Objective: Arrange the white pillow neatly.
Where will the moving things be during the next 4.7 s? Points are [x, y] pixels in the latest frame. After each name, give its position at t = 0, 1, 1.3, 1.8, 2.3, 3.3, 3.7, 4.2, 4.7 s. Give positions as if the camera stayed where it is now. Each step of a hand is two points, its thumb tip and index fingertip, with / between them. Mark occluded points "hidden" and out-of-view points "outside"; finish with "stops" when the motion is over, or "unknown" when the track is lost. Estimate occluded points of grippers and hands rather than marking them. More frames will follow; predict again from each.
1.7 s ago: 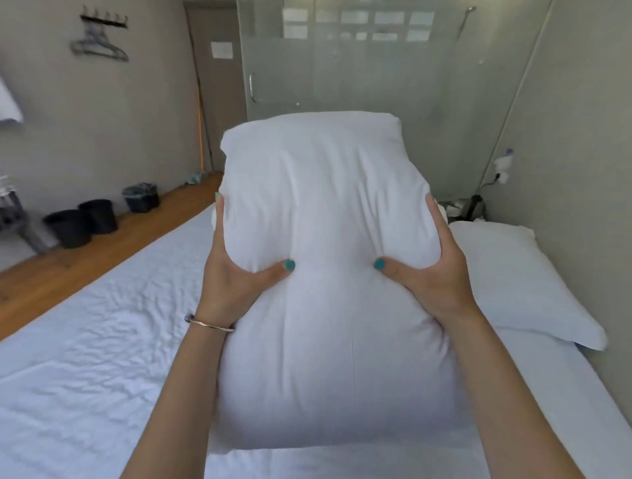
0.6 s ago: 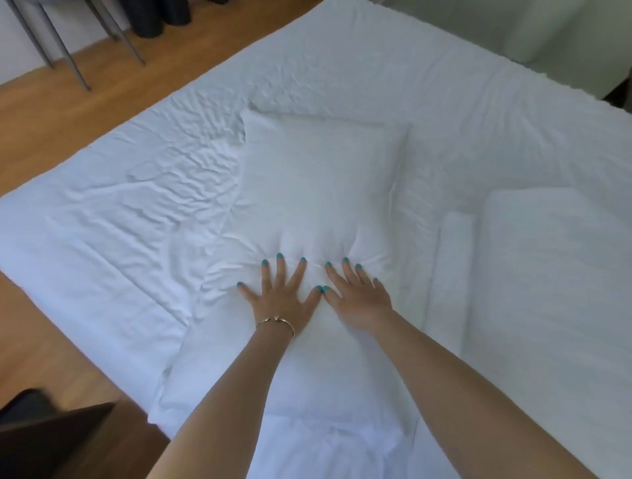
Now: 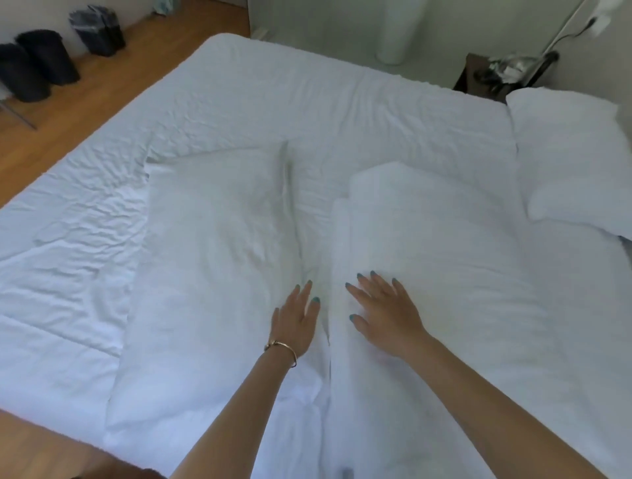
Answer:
folded white duvet: [449, 316] [466, 303] [454, 297] [540, 301] outside outside outside outside outside
left hand: [316, 299]/[308, 279] [405, 299]/[349, 259] [390, 298]/[348, 255] [446, 303]/[397, 240] outside/[625, 268] outside outside outside outside
right hand: [353, 310]/[349, 279] [503, 306]/[536, 271] [499, 302]/[523, 274] [572, 324]/outside outside outside outside outside outside

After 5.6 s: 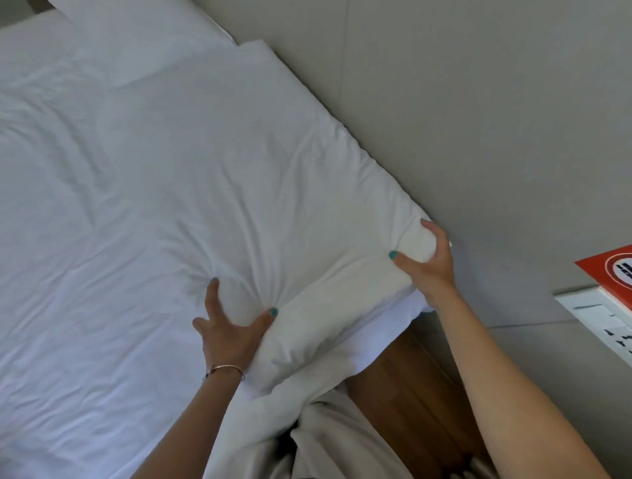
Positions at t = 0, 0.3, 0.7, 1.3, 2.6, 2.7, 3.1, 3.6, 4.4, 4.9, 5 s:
folded white duvet: [272, 207] [281, 244] [277, 251] [283, 239] [2, 323] stops
left hand: [275, 310]/[218, 278] [300, 359]/[237, 321] [293, 344]/[236, 311] [282, 268]/[257, 232] outside outside outside outside outside outside outside
right hand: [391, 253]/[419, 222] [426, 282]/[452, 246] [392, 277]/[418, 248] [317, 254]/[325, 219] outside outside outside outside outside/[20, 375] outside outside

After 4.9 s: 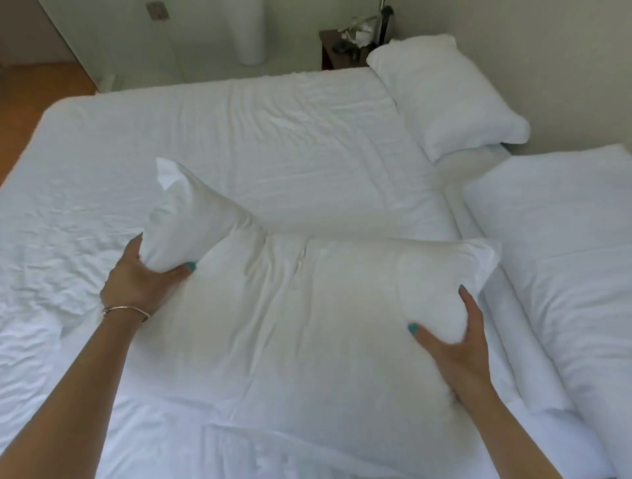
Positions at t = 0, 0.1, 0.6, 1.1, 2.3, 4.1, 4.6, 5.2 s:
white pillow: [296, 331] [351, 313] outside outside outside [534, 152] stops
white pillow: [444, 94] [444, 94] [444, 94] [444, 94] [444, 94] [441, 113] [421, 137] [416, 137]
left hand: [195, 264]/[150, 236] [238, 233]/[190, 191] outside outside/[621, 122] outside [375, 200]/[366, 187] [393, 183]/[378, 177] [390, 199]/[388, 185]
right hand: [412, 325]/[462, 284] [465, 318]/[525, 282] outside outside outside [416, 160]/[413, 164] [396, 209]/[394, 209] [406, 184]/[437, 156]

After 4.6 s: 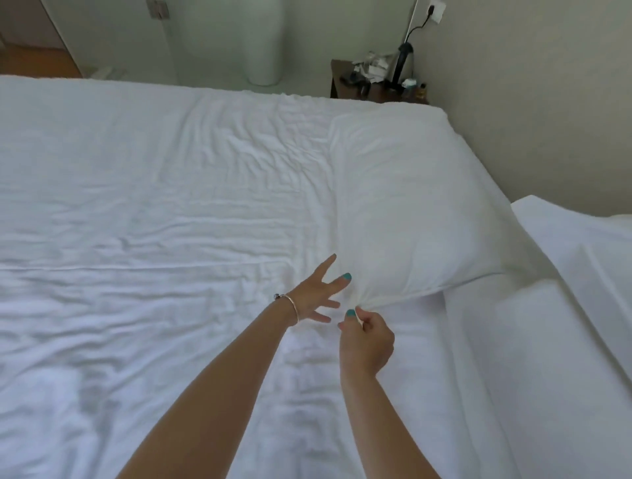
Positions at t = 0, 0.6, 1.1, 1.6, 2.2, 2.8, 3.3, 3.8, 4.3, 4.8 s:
white pillow: [415, 202] [416, 197] [330, 211] outside [203, 446] outside outside hidden hidden hidden
left hand: [352, 274]/[335, 253] [343, 299]/[347, 272] [223, 322]/[233, 288] outside [239, 456]/[188, 391] [202, 432]/[160, 375] outside unknown
right hand: [353, 316]/[348, 317] [370, 285]/[432, 245] [367, 309]/[355, 260] outside [305, 435]/[338, 394] [325, 410]/[396, 337] outside/[419, 471] unknown

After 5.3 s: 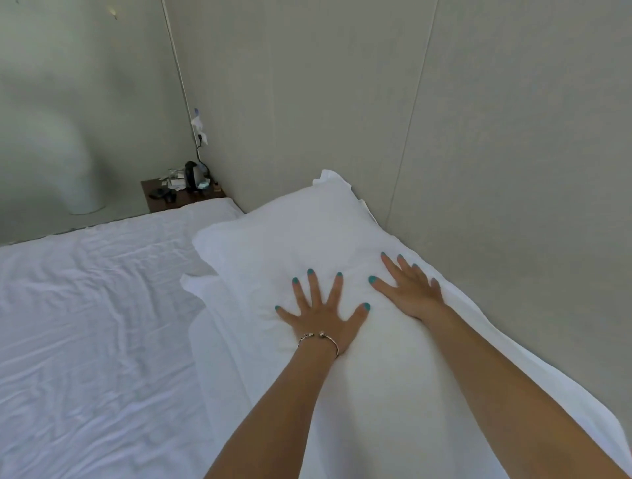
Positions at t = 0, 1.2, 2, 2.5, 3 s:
white pillow: [355, 316] [359, 329] [355, 346] [363, 336] [347, 339]
left hand: [366, 304]/[337, 272] [319, 280]/[255, 265] [295, 286]/[257, 258] [359, 297]/[341, 267] [303, 322]/[301, 291]
right hand: [372, 279]/[384, 255] [369, 337]/[383, 298] [436, 396]/[472, 374] [406, 337]/[425, 312] [406, 338]/[435, 321]

